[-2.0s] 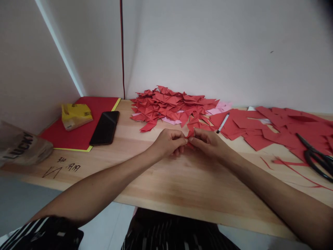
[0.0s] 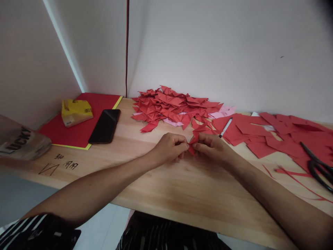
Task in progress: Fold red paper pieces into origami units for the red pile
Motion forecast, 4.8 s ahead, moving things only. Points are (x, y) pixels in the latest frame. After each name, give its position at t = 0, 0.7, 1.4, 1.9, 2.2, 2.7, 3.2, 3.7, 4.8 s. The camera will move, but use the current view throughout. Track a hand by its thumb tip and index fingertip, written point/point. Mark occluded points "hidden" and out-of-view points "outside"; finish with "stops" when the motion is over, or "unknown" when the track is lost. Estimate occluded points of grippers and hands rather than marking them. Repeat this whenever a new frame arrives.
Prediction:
red folded paper piece: (193, 144) (192, 142) (191, 141) (188, 137) (190, 137) (191, 140) (190, 139) (190, 137) (193, 142)
left hand: (187, 147)/(184, 154) (186, 145)/(184, 153) (185, 144)/(185, 150) (185, 139)/(185, 146) (185, 142)/(187, 148) (186, 147)/(188, 155) (188, 147)/(188, 158) (187, 146)/(187, 153) (186, 149)/(185, 157)
right hand: (193, 147)/(194, 149) (191, 146)/(193, 148) (190, 146)/(193, 150) (194, 143)/(191, 141) (193, 141)/(194, 143) (193, 141)/(196, 144) (192, 142)/(195, 145) (190, 142)/(194, 142) (192, 146)/(192, 151)

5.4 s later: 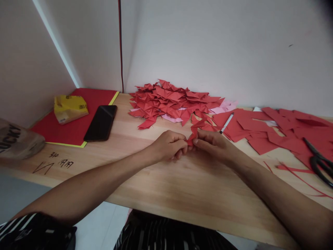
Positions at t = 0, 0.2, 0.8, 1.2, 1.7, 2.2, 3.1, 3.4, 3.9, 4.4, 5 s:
red folded paper piece: (192, 138) (193, 136) (193, 136) (192, 137) (192, 137) (193, 137) (187, 131) stops
left hand: (184, 146)/(184, 153) (185, 145)/(185, 154) (184, 145)/(184, 153) (184, 143)/(182, 153) (184, 144)/(180, 155) (183, 145)/(182, 154) (185, 136)/(184, 144) (184, 140)/(184, 148) stops

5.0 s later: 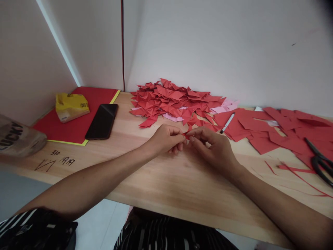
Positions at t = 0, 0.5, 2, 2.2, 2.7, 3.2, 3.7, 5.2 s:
red folded paper piece: (188, 132) (190, 134) (194, 134) stops
right hand: (192, 139)/(189, 138) (195, 140)/(189, 138) (191, 140)/(192, 143) (191, 140)/(191, 144) (191, 141)/(191, 145) stops

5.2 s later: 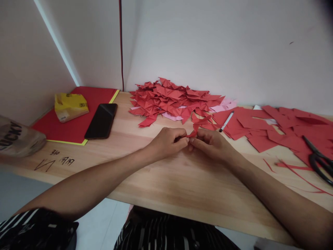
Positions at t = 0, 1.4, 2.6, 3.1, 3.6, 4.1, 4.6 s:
left hand: (185, 139)/(180, 146) (183, 137)/(179, 146) (182, 138)/(179, 146) (183, 140)/(180, 148) (184, 140)/(180, 147) (185, 139)/(179, 147) (182, 140)/(173, 144)
right hand: (189, 140)/(190, 146) (189, 142)/(191, 149) (190, 141)/(191, 149) (189, 142)/(191, 148) (188, 143)/(191, 149) (188, 143)/(190, 150) (193, 133)/(192, 138)

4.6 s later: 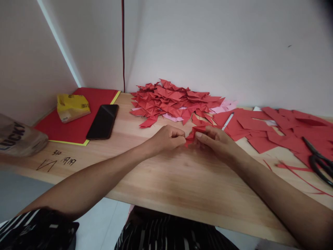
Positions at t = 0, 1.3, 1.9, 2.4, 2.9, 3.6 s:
red folded paper piece: (194, 134) (197, 127) (193, 126) (186, 132) (183, 131) (188, 131)
left hand: (183, 141)/(174, 144) (184, 127)/(181, 122) (173, 124)/(178, 117) (174, 122)/(176, 118) (172, 123)/(174, 118) (168, 125)/(175, 123)
right hand: (194, 134)/(192, 139) (195, 129)/(196, 138) (195, 128)/(195, 138) (198, 127)/(198, 131) (197, 138)/(198, 141) (206, 131)/(212, 137)

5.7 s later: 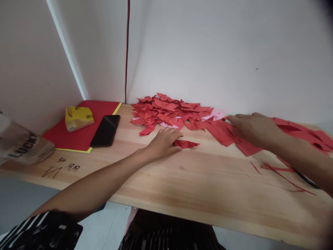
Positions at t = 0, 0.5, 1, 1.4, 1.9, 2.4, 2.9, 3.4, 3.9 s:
white pen with black ends: hidden (215, 136) (214, 141) (216, 146) stops
right hand: (236, 126)/(234, 129) (198, 129)/(198, 134) (193, 135)/(195, 140) (191, 138)/(191, 143) (190, 140)/(193, 144) stops

